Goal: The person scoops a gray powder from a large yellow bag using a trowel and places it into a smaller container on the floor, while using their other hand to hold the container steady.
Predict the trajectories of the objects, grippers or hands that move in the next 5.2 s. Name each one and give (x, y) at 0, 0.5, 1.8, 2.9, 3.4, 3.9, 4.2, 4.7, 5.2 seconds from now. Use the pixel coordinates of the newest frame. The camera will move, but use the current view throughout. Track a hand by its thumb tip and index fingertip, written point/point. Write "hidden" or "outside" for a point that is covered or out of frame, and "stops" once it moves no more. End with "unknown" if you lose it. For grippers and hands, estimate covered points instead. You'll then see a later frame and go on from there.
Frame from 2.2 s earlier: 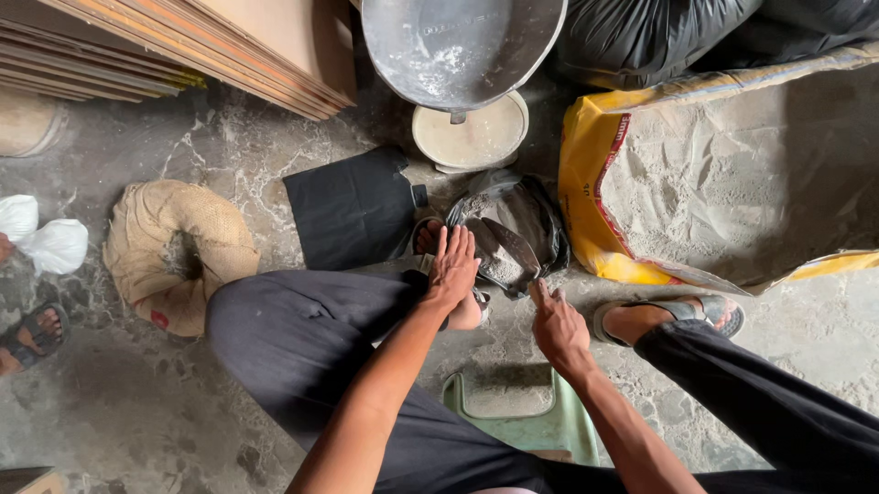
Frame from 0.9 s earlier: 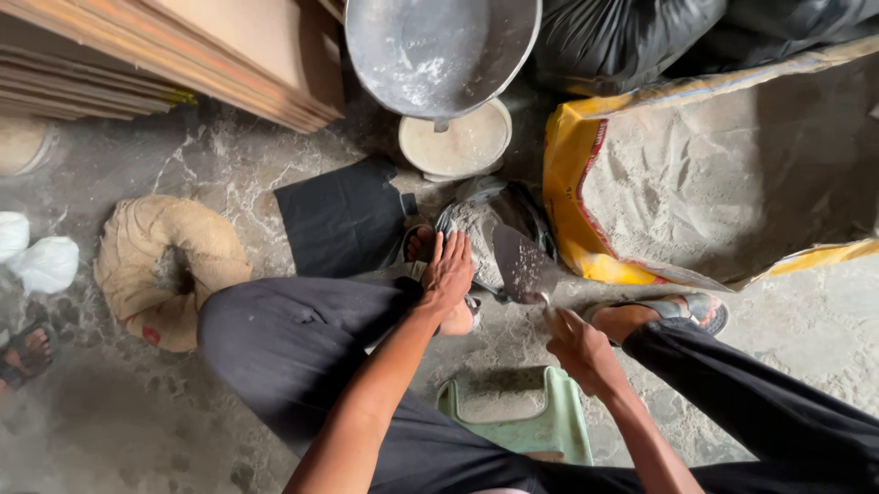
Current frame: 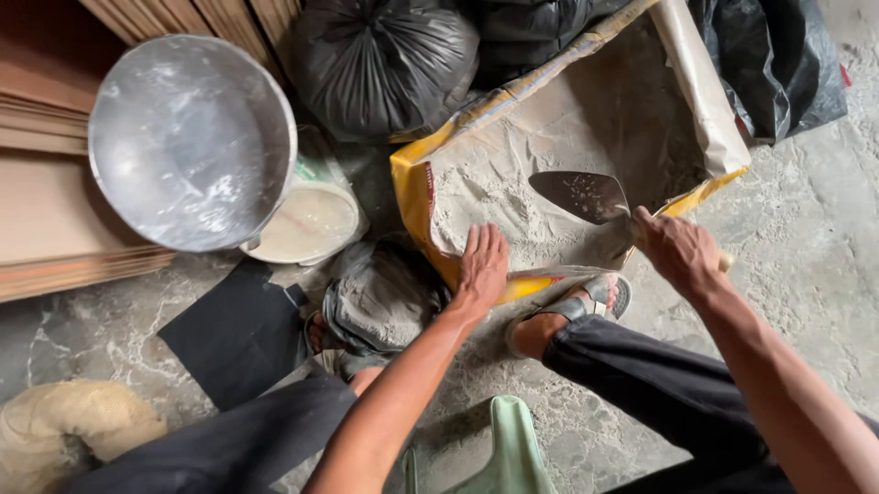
metal trowel with wooden handle: (602, 204) (583, 210) (572, 260) (406, 329) (388, 332) (397, 339) (398, 388) (558, 260) (521, 190)
left hand: (496, 254)/(503, 231) (501, 278)/(471, 239) (438, 347)/(421, 313) (369, 355)/(347, 334) (370, 354)/(350, 332) (365, 354)/(351, 331) (365, 348)/(353, 324) (426, 289)/(415, 259) (450, 261)/(433, 237)
right hand: (641, 231)/(644, 219) (625, 221)/(609, 208) (616, 297)/(620, 292) (427, 378)/(430, 356) (427, 395)/(419, 362) (425, 396)/(426, 361) (426, 464)/(439, 419) (579, 312)/(589, 300) (549, 237)/(553, 223)

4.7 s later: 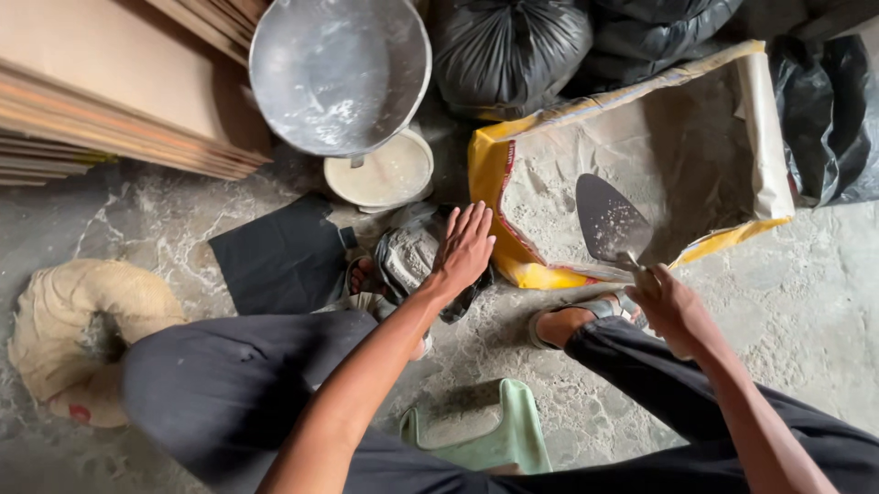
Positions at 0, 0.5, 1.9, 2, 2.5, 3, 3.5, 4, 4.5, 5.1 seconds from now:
metal trowel with wooden handle: (618, 239) (587, 182) (602, 212) (620, 213) (576, 233) (589, 232) (634, 247) (514, 270) (445, 271) (431, 291)
left hand: (494, 237)/(489, 209) (518, 220)/(506, 197) (528, 222)/(528, 196) (531, 220)/(527, 197) (526, 238)/(511, 207) (542, 243)/(529, 215) (487, 291)/(477, 260) (421, 295)/(406, 272) (417, 295)/(406, 273) (404, 303)/(397, 280)
right hand: (629, 286)/(636, 281) (603, 228)/(609, 217) (642, 243)/(633, 219) (660, 243)/(660, 234) (610, 259)/(600, 239) (624, 266)/(618, 247) (687, 297)/(677, 272) (564, 313)/(561, 294) (479, 335)/(474, 298) (467, 350)/(455, 318)

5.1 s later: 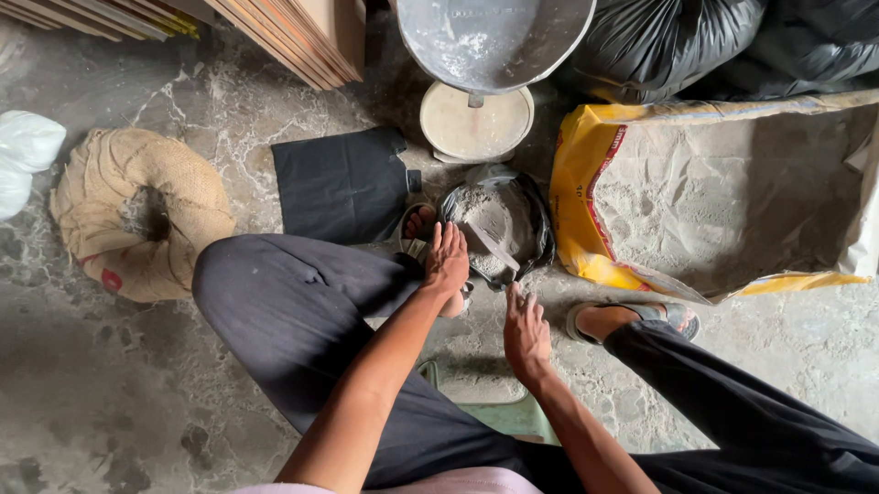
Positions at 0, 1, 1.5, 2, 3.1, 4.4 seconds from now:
metal trowel with wooden handle: (500, 254) (513, 241) (511, 243) (516, 260) (517, 262) (517, 236)
right hand: (522, 321)/(517, 286) (547, 312)/(539, 276) (547, 308)/(530, 269) (557, 319)/(539, 283) (557, 315)/(539, 290) (554, 297)/(537, 261)

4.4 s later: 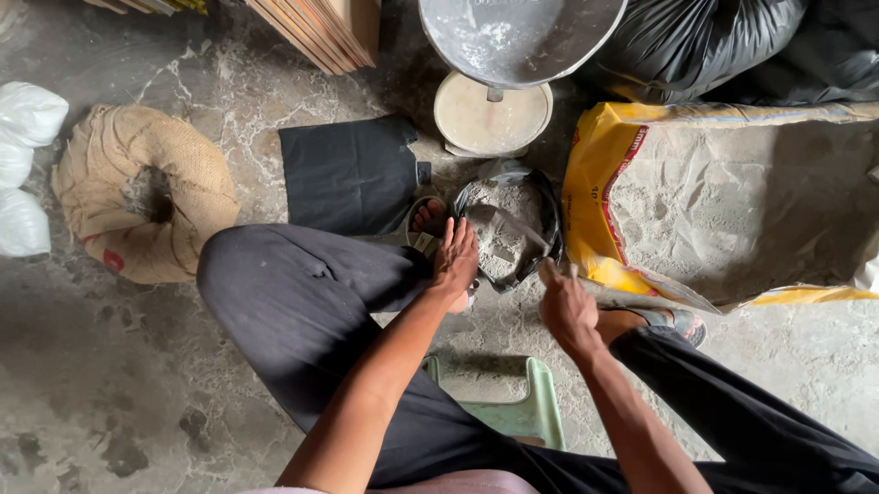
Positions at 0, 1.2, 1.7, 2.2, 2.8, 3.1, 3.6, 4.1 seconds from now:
metal trowel with wooden handle: (526, 236) (517, 228) (576, 297) (756, 266) (743, 194) (688, 210) (640, 217) (682, 220)
left hand: (466, 253)/(467, 234) (468, 255)/(470, 234) (524, 225)/(529, 201) (649, 267)/(660, 256) (665, 299)/(659, 283) (648, 210)/(634, 185) (623, 232)/(608, 197) (650, 257)/(641, 228)
right hand: (561, 301)/(545, 262) (536, 297)/(530, 259) (589, 375)/(591, 344) (740, 334)/(755, 332) (767, 249)/(780, 232) (717, 256)/(723, 241) (661, 259)/(661, 236) (698, 275)/(706, 268)

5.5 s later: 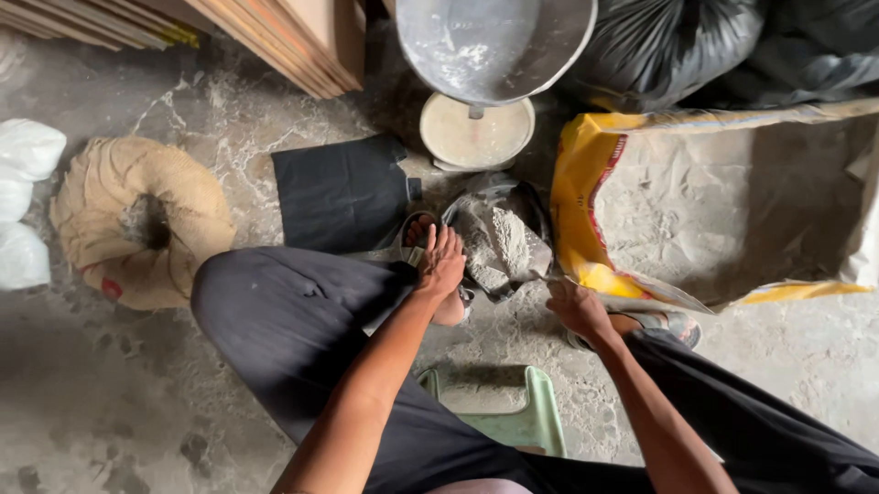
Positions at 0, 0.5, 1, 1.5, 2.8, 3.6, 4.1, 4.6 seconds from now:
metal trowel with wooden handle: (525, 257) (506, 241) (510, 248) (522, 251) (780, 248) (821, 261) (782, 279) (816, 286)
left hand: (468, 256)/(458, 235) (469, 258)/(459, 237) (464, 259)/(458, 241) (467, 257)/(460, 237) (634, 252)/(640, 232) (624, 272)/(621, 276) (634, 275)/(623, 282) (634, 274)/(631, 273)
right hand: (543, 303)/(554, 295) (528, 305)/(529, 279) (525, 322)/(526, 288) (537, 320)/(538, 284) (734, 280)/(751, 276) (792, 282)/(813, 284) (721, 295)/(738, 297) (766, 293)/(788, 296)

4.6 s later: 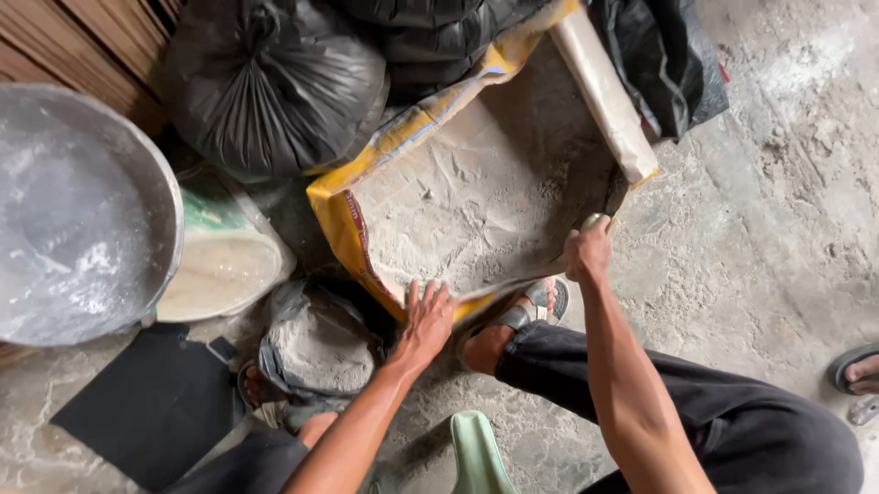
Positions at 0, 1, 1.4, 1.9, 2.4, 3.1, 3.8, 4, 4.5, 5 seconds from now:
metal trowel with wooden handle: (604, 206) (606, 184) (560, 185) (541, 203) (557, 211) (492, 263) (463, 253) (424, 248) (504, 220) (449, 253)
left hand: (450, 311)/(452, 306) (437, 294)/(429, 253) (429, 296)/(405, 255) (483, 311)/(475, 284) (466, 299)/(478, 289) (418, 306)/(389, 275) (428, 307)/(405, 298) (410, 302)/(393, 293) (421, 320)/(405, 299) (425, 322)/(422, 320)
right hand: (573, 237)/(591, 228) (581, 223)/(596, 212) (548, 244)/(557, 231) (574, 257)/(574, 240) (604, 212)/(611, 215) (532, 279)/(514, 258) (494, 278)/(491, 261) (464, 297)/(462, 271) (513, 282)/(523, 266) (448, 312)/(464, 315)

